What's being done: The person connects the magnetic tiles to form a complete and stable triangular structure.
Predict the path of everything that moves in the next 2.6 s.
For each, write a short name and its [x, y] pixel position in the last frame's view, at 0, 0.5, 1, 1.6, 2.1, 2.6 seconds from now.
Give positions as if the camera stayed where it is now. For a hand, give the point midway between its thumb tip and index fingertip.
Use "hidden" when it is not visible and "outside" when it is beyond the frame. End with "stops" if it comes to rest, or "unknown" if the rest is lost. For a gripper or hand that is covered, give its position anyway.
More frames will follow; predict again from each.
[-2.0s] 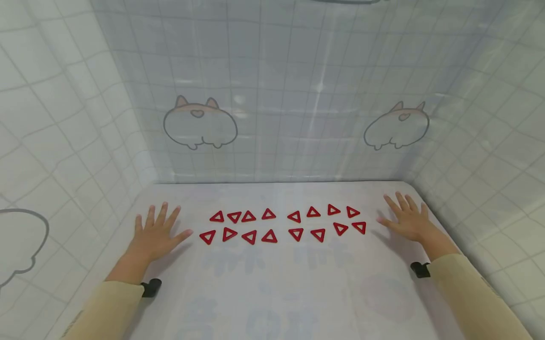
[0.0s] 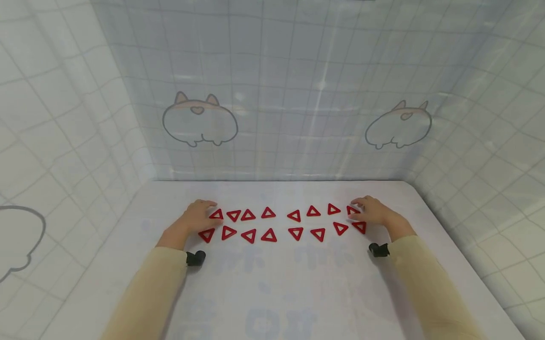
red and yellow triangular magnetic tile: [217, 214] [217, 214] [216, 213] [214, 213] [212, 216] [224, 228]
left hand: [210, 214] [211, 215] [211, 215] [210, 216] [209, 219] [220, 231]
right hand: [345, 212] [343, 213] [343, 214] [347, 213] [348, 212] [339, 222]

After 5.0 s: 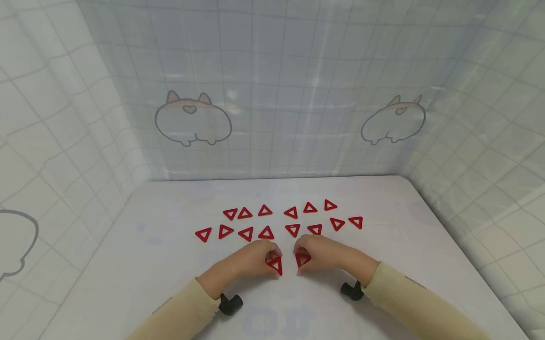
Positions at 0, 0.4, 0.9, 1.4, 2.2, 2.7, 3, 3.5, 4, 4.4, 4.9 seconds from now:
red and yellow triangular magnetic tile: [302, 260] [302, 261] [294, 265] stops
left hand: [273, 270] [271, 270] [274, 272] [275, 271] [271, 265] [241, 228] [229, 217] [223, 214] [225, 217] [223, 215] [225, 222]

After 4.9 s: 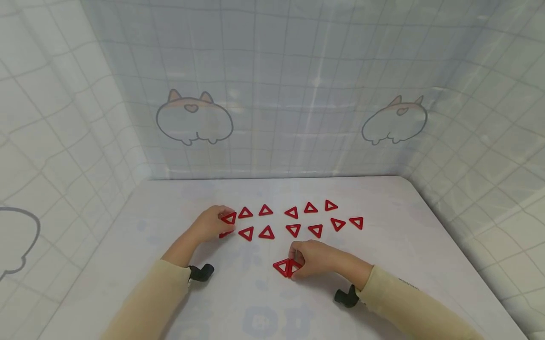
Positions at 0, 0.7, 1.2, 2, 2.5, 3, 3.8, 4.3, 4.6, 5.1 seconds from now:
red and yellow triangular magnetic tile: [295, 267] [294, 266] [294, 265] [292, 265] [290, 266] [290, 265] [290, 263] [286, 260] stops
red and yellow triangular magnetic tile: [229, 218] [244, 245] [254, 261] [258, 268] [268, 268] [271, 267] [271, 263] [273, 260] stops
left hand: [226, 221] [242, 250] [252, 266] [255, 274] [262, 275] [264, 274] [264, 271] [267, 266] stops
right hand: [285, 273] [285, 272] [284, 272] [283, 271] [282, 272] [282, 271] [283, 269] [280, 264] [279, 263] [277, 261]

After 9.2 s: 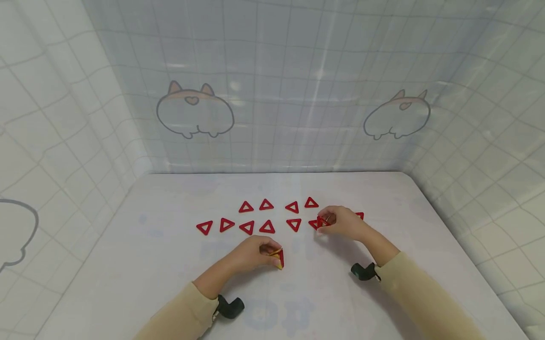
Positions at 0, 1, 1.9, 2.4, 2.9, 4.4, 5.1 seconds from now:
red and yellow triangular magnetic tile: [322, 223] [299, 250] [289, 256] [289, 257] [290, 255] [282, 256] [282, 255]
right hand: [312, 226] [287, 255] [278, 261] [279, 261] [279, 261] [274, 259] [273, 259]

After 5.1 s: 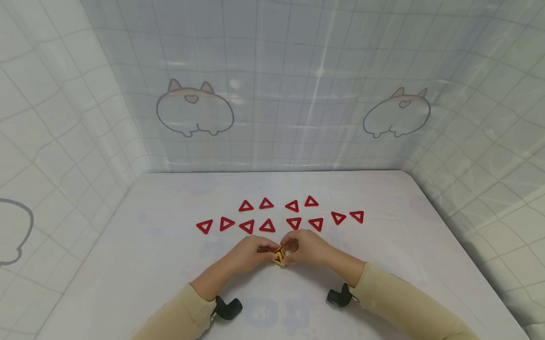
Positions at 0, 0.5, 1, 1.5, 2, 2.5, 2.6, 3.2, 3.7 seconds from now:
red and yellow triangular magnetic tile: [279, 256] [280, 256] [277, 253] [248, 219] [227, 204] [214, 200] stops
red and yellow triangular magnetic tile: [279, 259] [280, 258] [277, 255] [248, 220] [227, 205] [214, 201] stops
red and yellow triangular magnetic tile: [278, 254] [278, 254] [276, 251] [247, 218] [226, 203] [213, 199] stops
red and yellow triangular magnetic tile: [282, 254] [283, 255] [280, 252] [251, 218] [229, 204] [215, 200] stops
left hand: [271, 257] [275, 256] [272, 252] [242, 219] [220, 203] [205, 196] [203, 196] [201, 197] [201, 192]
right hand: [274, 257] [279, 254] [298, 237] [308, 212] [306, 201] stops

